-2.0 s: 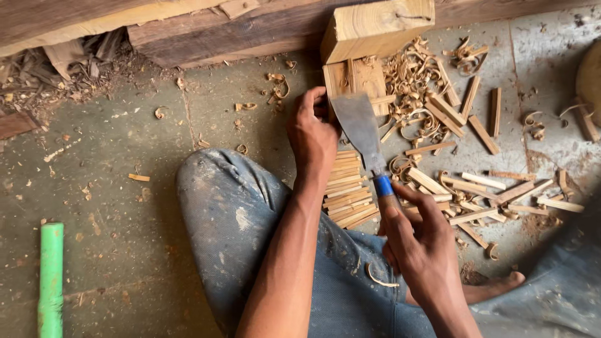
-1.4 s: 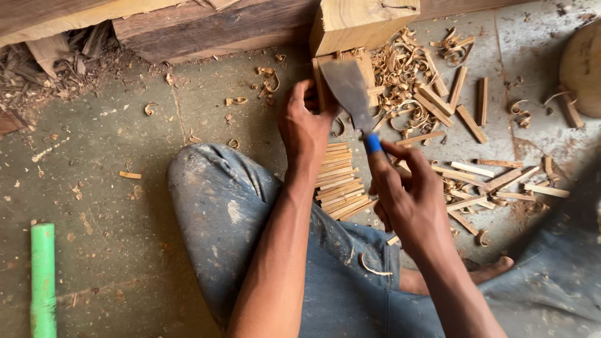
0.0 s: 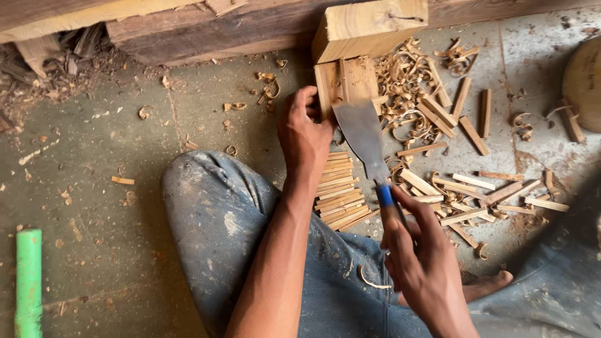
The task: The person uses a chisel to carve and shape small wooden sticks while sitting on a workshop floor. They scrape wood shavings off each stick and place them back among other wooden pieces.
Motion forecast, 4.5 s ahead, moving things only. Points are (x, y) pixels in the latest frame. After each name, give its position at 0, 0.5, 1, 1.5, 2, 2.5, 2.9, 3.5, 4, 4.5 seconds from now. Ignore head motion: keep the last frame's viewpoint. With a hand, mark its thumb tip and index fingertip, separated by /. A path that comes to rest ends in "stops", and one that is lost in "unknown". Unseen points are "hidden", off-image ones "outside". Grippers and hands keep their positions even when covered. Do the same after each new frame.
wide chisel with blue-collared wooden handle: (380, 182) (378, 181) (373, 146) (370, 163) (371, 153) (369, 147) (372, 156) (367, 156) (370, 159) (375, 186)
left hand: (332, 116)/(313, 90) (325, 115)/(312, 86) (333, 117)/(313, 91) (330, 115)/(313, 87) (321, 118)/(310, 88) (327, 113)/(309, 84) (335, 111)/(312, 85) (329, 118)/(311, 89) (317, 120)/(305, 88) (310, 124)/(309, 92)
right hand: (390, 220)/(391, 188) (386, 220)/(391, 191) (383, 187)/(387, 162) (373, 186)/(378, 158) (380, 185)/(381, 161) (383, 187)/(383, 159) (380, 181)/(381, 157) (372, 187)/(376, 166) (378, 185)/(384, 165) (382, 217)/(385, 192)

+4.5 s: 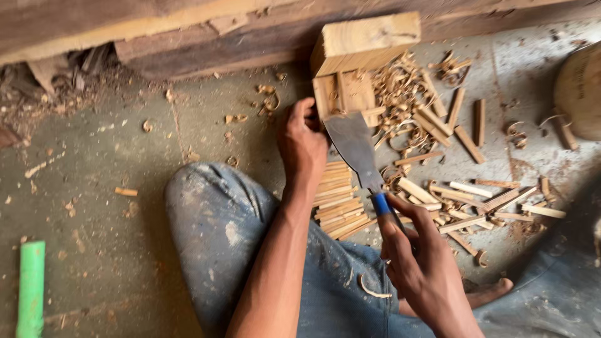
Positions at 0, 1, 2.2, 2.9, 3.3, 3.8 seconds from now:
wide chisel with blue-collared wooden handle: (376, 191) (367, 191) (364, 154) (375, 189) (370, 168) (368, 175)
left hand: (310, 131)/(309, 100) (297, 106)/(311, 100) (320, 123)/(302, 99) (315, 125)/(308, 100) (322, 125)/(304, 98) (330, 119)/(305, 98)
right hand: (383, 221)/(386, 197) (380, 226)/(376, 199) (377, 186)/(373, 170) (385, 215)/(378, 193) (380, 199)/(381, 179) (375, 207)/(380, 185)

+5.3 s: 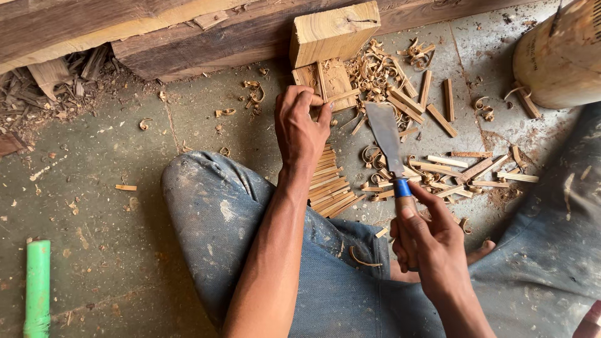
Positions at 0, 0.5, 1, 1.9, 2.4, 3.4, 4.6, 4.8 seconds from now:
wide chisel with blue-collared wooden handle: (398, 176) (378, 175) (360, 172) (362, 170) (355, 165) (358, 156) (354, 140) (350, 137)
left hand: (327, 106)/(319, 105) (326, 108)/(301, 90) (289, 113)/(295, 85) (298, 111)/(295, 83) (293, 113)/(293, 86) (302, 112)/(294, 89) (306, 117)/(291, 91) (311, 110)/(288, 90)
right hand: (405, 211)/(410, 186) (387, 211)/(390, 184) (368, 201)/(371, 177) (372, 204)/(371, 178) (364, 199)/(368, 176) (361, 178)/(363, 157) (359, 164)/(363, 144) (364, 168)/(364, 154)

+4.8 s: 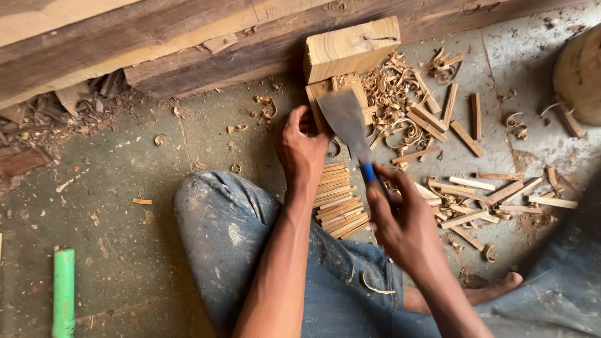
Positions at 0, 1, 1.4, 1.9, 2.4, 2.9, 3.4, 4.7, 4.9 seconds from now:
wide chisel with blue-collared wooden handle: (365, 161) (387, 210) (390, 209) (392, 199) (386, 197) (392, 192) (390, 187) (377, 168) (374, 173)
small wooden stick: (334, 85) (337, 99) (337, 100) (340, 97) (342, 96) (339, 97) stops
left hand: (326, 128)/(303, 106) (324, 124)/(332, 114) (338, 125)/(334, 115) (342, 128)/(335, 127) (334, 133)/(333, 123) (338, 124)/(326, 113) (341, 123)/(312, 98) (342, 123)/(308, 93) (341, 121)/(306, 93)
right hand: (378, 196)/(381, 178) (388, 251)/(394, 220) (392, 248)/(397, 221) (395, 238)/(400, 213) (390, 236)/(399, 206) (395, 233)/(409, 202) (392, 227)/(407, 197) (381, 211)/(394, 184) (376, 209)/(389, 184)

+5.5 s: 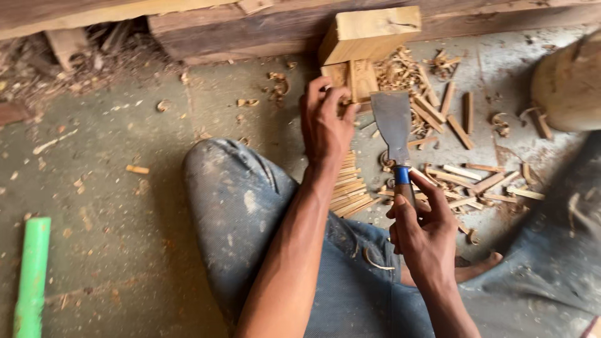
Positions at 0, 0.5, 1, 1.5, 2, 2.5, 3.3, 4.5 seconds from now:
wide chisel with blue-collared wooden handle: (400, 164) (389, 177) (381, 179) (383, 178) (377, 137) (375, 132) (420, 171) (380, 147)
small wooden stick: (352, 82) (357, 80) (380, 69) (380, 69) (380, 69) (370, 73) (358, 77) (356, 66)
left hand: (355, 108)/(347, 96) (345, 115)/(345, 107) (324, 102)/(329, 83) (315, 96)/(324, 81) (337, 114)/(320, 84) (342, 110)/(318, 78) (353, 107)/(347, 103) (329, 116)/(320, 83)
right hand: (399, 200)/(410, 174) (397, 212)/(398, 188) (391, 217)/(394, 185) (390, 208)/(392, 184) (383, 169)/(384, 150) (386, 157)/(385, 139) (428, 208)/(424, 181) (390, 181)/(391, 159)

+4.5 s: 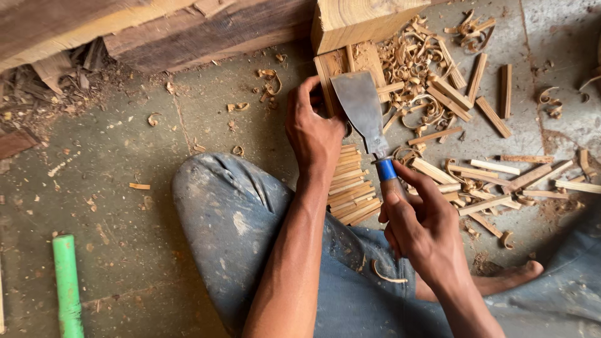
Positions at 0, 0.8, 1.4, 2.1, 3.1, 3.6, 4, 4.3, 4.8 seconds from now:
wide chisel with blue-collared wooden handle: (381, 157) (386, 165) (438, 167) (401, 192) (387, 186) (382, 178) (386, 167) (378, 134) (398, 138)
small wooden stick: (350, 61) (350, 61) (352, 75) (354, 78) (354, 73) (354, 73) (354, 73) hidden hidden
left hand: (330, 119)/(316, 84) (341, 115)/(318, 89) (356, 109)/(349, 94) (345, 120)/(347, 107) (331, 109)/(318, 75) (335, 112)/(314, 77) (341, 117)/(312, 81) (350, 111)/(313, 79) (353, 107)/(326, 73)
right hand: (391, 198)/(397, 168) (385, 192)/(397, 165) (453, 211)/(440, 174) (402, 238)/(414, 196) (396, 218)/(398, 188) (386, 201)/(392, 178) (392, 201)/(397, 172) (391, 172)/(393, 145) (412, 171)/(409, 150)

